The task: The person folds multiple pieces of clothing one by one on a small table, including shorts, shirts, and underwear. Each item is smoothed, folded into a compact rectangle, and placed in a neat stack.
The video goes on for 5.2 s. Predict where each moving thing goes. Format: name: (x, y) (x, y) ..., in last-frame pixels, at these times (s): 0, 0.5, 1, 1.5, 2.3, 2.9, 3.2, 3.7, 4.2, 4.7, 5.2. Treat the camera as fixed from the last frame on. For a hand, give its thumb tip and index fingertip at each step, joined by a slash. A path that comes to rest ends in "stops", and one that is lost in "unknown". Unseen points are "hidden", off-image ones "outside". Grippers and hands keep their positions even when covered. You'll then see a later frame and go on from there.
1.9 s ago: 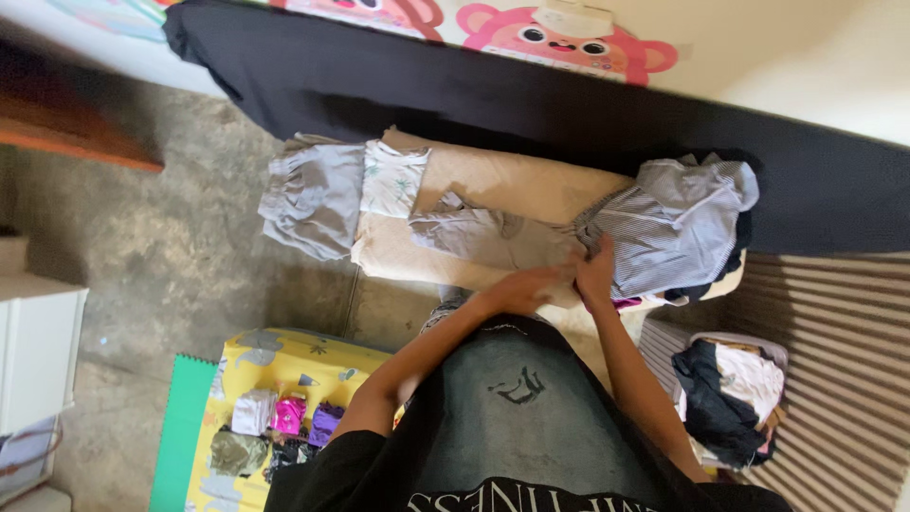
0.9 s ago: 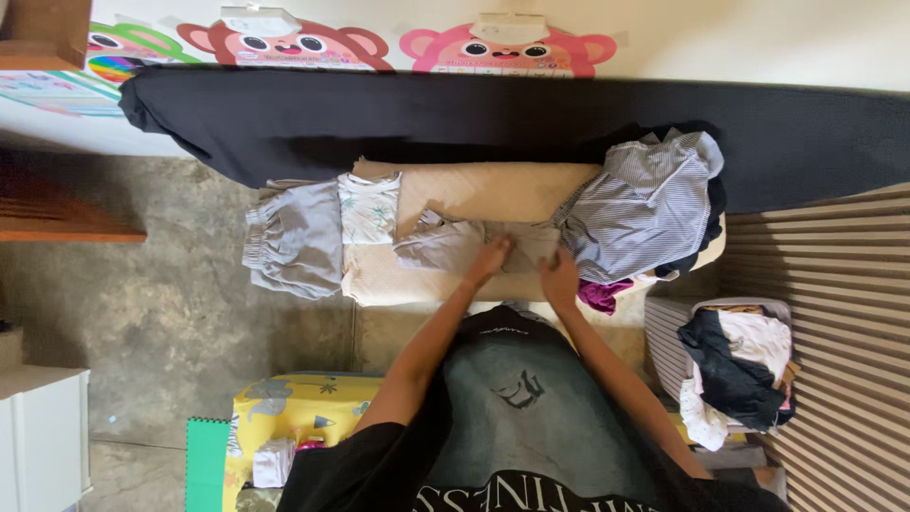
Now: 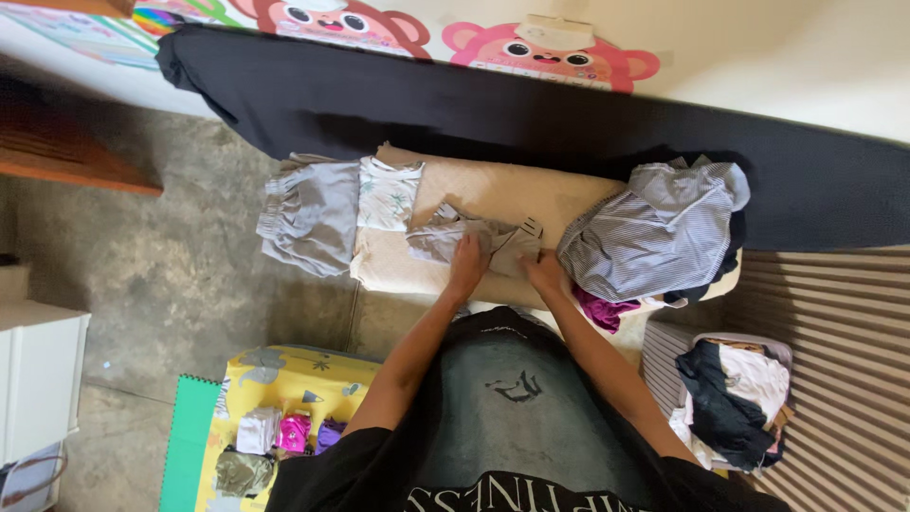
gray underwear with lettered waistband: (476, 242) (482, 241) (503, 239) (492, 240) (489, 241) (507, 234) (504, 245) (506, 245) (498, 230) (469, 230) (419, 256)
left hand: (488, 255)/(479, 240) (445, 241)/(407, 242) (475, 241)/(461, 216) (443, 227)/(446, 233) (451, 234)/(452, 233) (493, 258)/(499, 228) (489, 251)/(475, 224) (485, 240)/(475, 226) (484, 227)/(492, 225) (465, 225)/(472, 217) (401, 236)/(414, 237)
right hand: (521, 254)/(538, 249) (520, 253)/(534, 240) (524, 249)/(539, 238) (547, 248)/(557, 239) (537, 259)/(555, 233) (513, 269)/(515, 234) (534, 251)/(551, 235) (525, 246)/(531, 245) (495, 250)/(502, 225) (475, 265)/(474, 237) (436, 275)/(440, 259)

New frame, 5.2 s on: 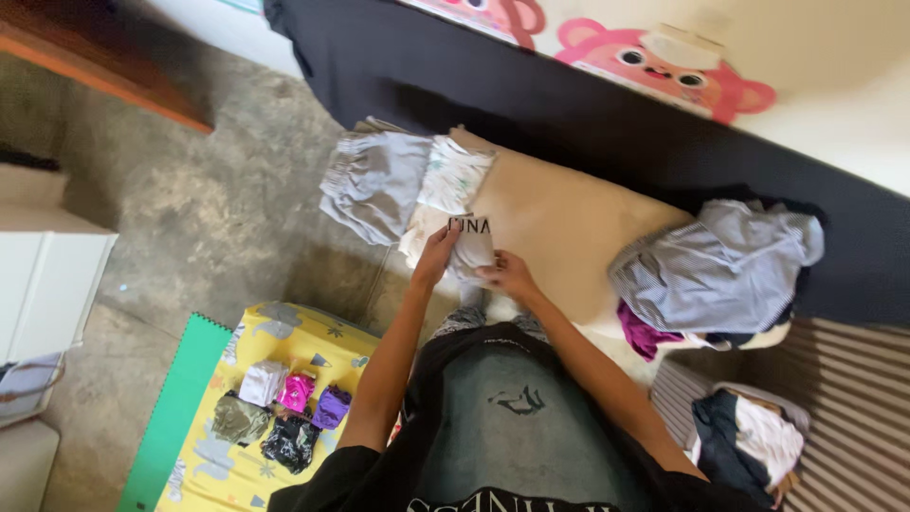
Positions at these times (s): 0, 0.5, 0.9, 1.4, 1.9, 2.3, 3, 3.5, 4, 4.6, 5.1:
gray underwear with lettered waistband: (469, 247) (445, 232) (458, 230) (468, 230) (447, 243) stops
striped shorts: (718, 269) (718, 269) (718, 269) (718, 269) (731, 264) (729, 264) (734, 265) (675, 271) (738, 332) (603, 243) (696, 271)
left hand: (456, 224)/(466, 227) (435, 215)/(424, 197) (475, 243)/(464, 213) (488, 242)/(473, 211) (541, 281)/(547, 269) (597, 283)/(601, 279) (657, 287)/(670, 284) (766, 288)/(764, 282) (739, 440)/(741, 434) (528, 179)/(537, 184) (553, 233)/(556, 241)
right hand: (481, 270)/(486, 254) (471, 288)/(469, 283) (565, 313)/(564, 310) (715, 300)/(717, 298) (625, 285)/(625, 258) (631, 276)/(628, 266) (714, 324)/(711, 307) (707, 311)/(713, 300) (706, 249)/(700, 238) (719, 256)/(706, 249) (812, 225)/(788, 241)

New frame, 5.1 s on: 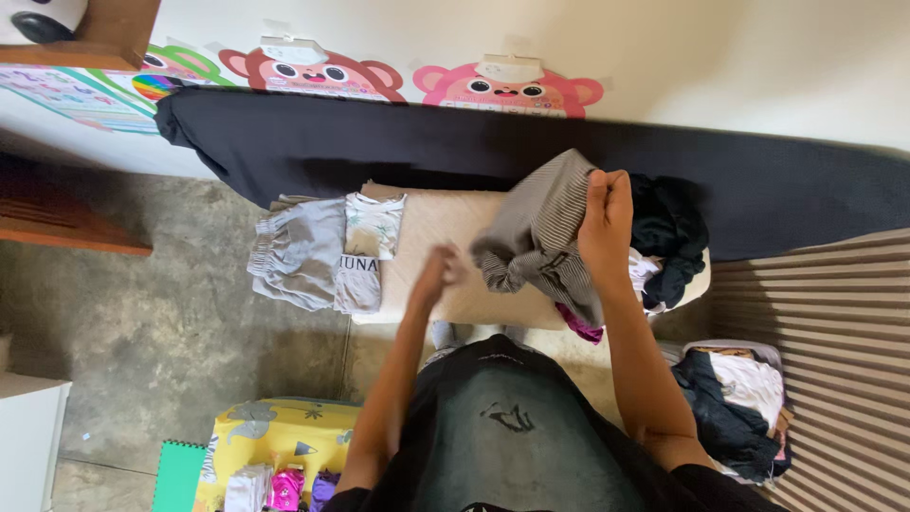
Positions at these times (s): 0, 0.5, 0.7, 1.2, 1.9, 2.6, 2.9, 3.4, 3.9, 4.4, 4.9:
striped shorts: (543, 239) (535, 213) (539, 224) (551, 250) (556, 297) (493, 219) (495, 239) (488, 308) (464, 250) (481, 199) (487, 193)
left hand: (443, 242)/(455, 249) (482, 216)/(513, 228) (465, 218)/(484, 217) (451, 221)/(474, 222) (579, 364)/(580, 364) (367, 192)/(388, 193) (427, 210)/(440, 215) (458, 263)/(454, 259) (320, 200)/(325, 197) (363, 162)/(337, 155) (375, 158)/(382, 149)
right hand: (598, 172)/(593, 191) (592, 207)/(585, 220) (652, 210)/(633, 220) (707, 229)/(716, 238) (534, 265)/(531, 259) (613, 194)/(613, 197) (565, 205)/(573, 183) (523, 257)/(498, 246) (584, 208)/(587, 201) (584, 172)/(582, 151) (571, 173)/(564, 152)

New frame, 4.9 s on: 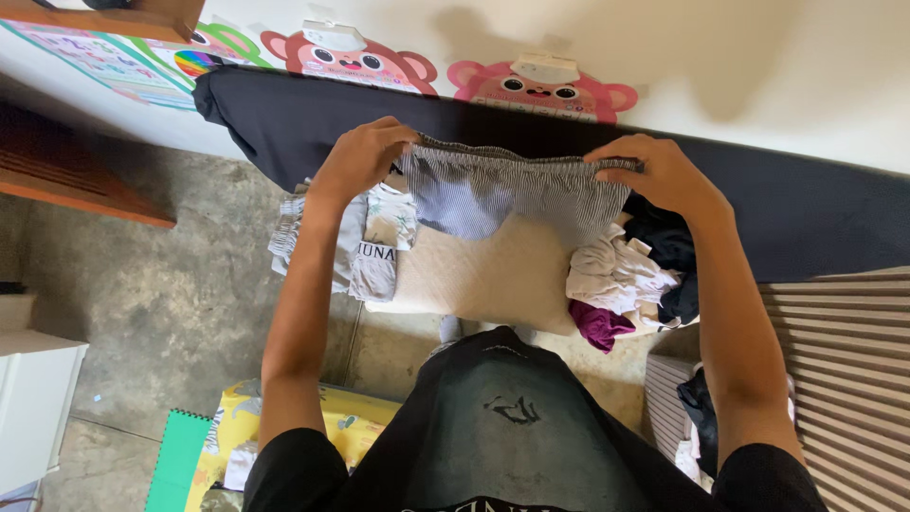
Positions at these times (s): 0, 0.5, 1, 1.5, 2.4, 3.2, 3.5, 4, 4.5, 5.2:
striped shorts: (512, 192) (514, 198) (505, 171) (506, 221) (503, 241) (494, 237) (497, 258) (514, 266) (515, 259) (531, 232)
left hand: (406, 148)/(414, 140) (418, 149)/(399, 136) (410, 186)/(409, 175) (416, 181)/(410, 160) (430, 309)/(440, 298) (403, 258)/(416, 245) (343, 290)/(339, 278) (508, 214)/(525, 199) (521, 206)/(532, 179) (512, 280)/(502, 234)
right hand: (598, 178)/(593, 158) (599, 176)/(611, 159) (609, 207)/(605, 199) (618, 189)/(618, 155) (584, 313)/(570, 298) (587, 266)/(579, 251) (691, 306)/(679, 293) (572, 238)/(543, 228) (547, 222)/(548, 206) (564, 215)/(560, 196)

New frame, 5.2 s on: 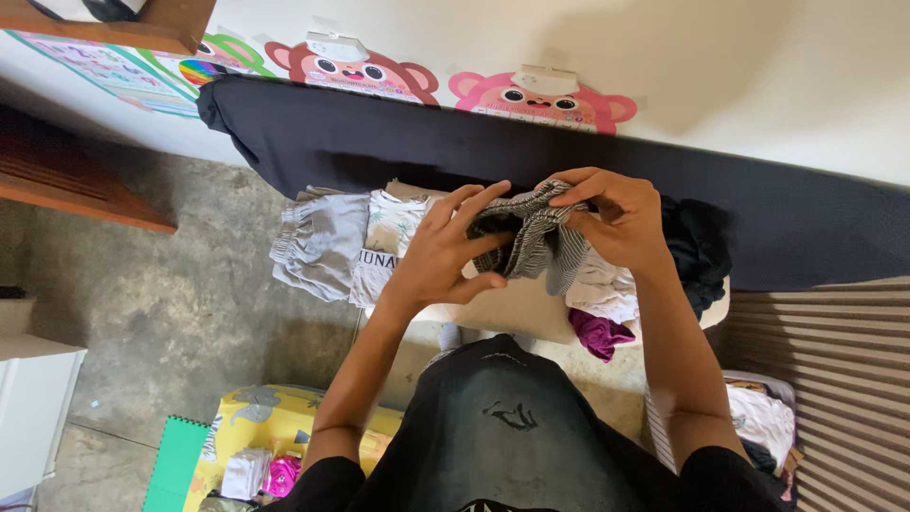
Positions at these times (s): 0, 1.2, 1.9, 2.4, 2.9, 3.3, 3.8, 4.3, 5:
striped shorts: (529, 235) (481, 194) (478, 270) (475, 256) (476, 266) (479, 270) (382, 253) (260, 250) (267, 235)
left hand: (510, 282)/(500, 237) (457, 268)/(467, 246) (456, 281)/(449, 275) (450, 245)/(436, 232) (451, 278)/(432, 254) (460, 265)/(432, 260) (374, 278)/(376, 289) (282, 282)/(274, 293) (327, 253)/(291, 218)
right hand: (562, 219)/(558, 199) (538, 269)/(526, 252) (517, 277)/(522, 267) (507, 240)/(518, 224) (512, 281)/(532, 255) (506, 272)/(531, 268) (430, 219)/(434, 212) (304, 197)/(302, 177) (454, 228)/(463, 206)

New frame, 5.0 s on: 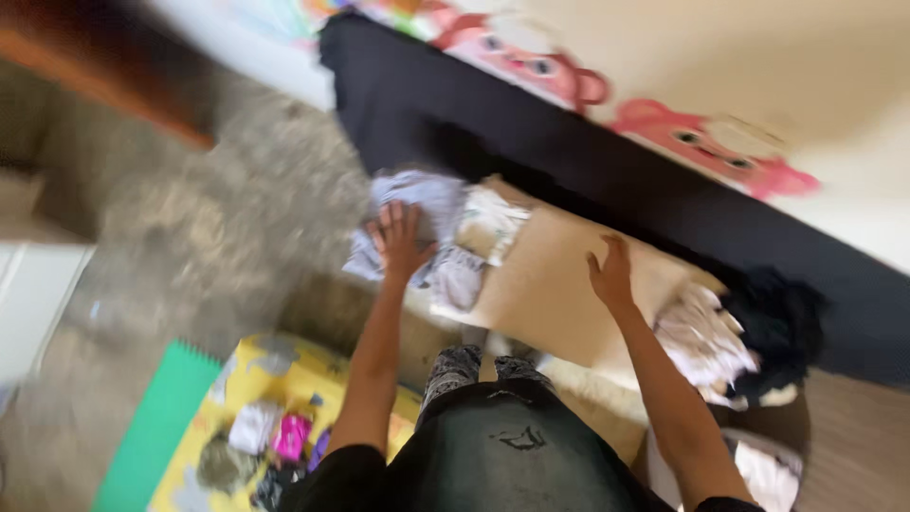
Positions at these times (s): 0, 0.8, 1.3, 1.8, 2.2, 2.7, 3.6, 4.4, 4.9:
striped shorts: (408, 225) (477, 242) stops
cream garment: (702, 338) (694, 332) (684, 320) (717, 335) (804, 333) (773, 394) outside (745, 163) (678, 136)
left hand: (439, 246)/(414, 203) (580, 258)/(585, 237) (685, 351)/(710, 334) (773, 334)/(775, 327) (817, 351)/(810, 338) (744, 405)/(759, 383) outside (686, 43)/(655, 67) unknown
right hand: (589, 256)/(606, 236) (704, 356)/(742, 354) (684, 362)/(697, 346) (809, 365)/(838, 354) outside outside outside outside outside

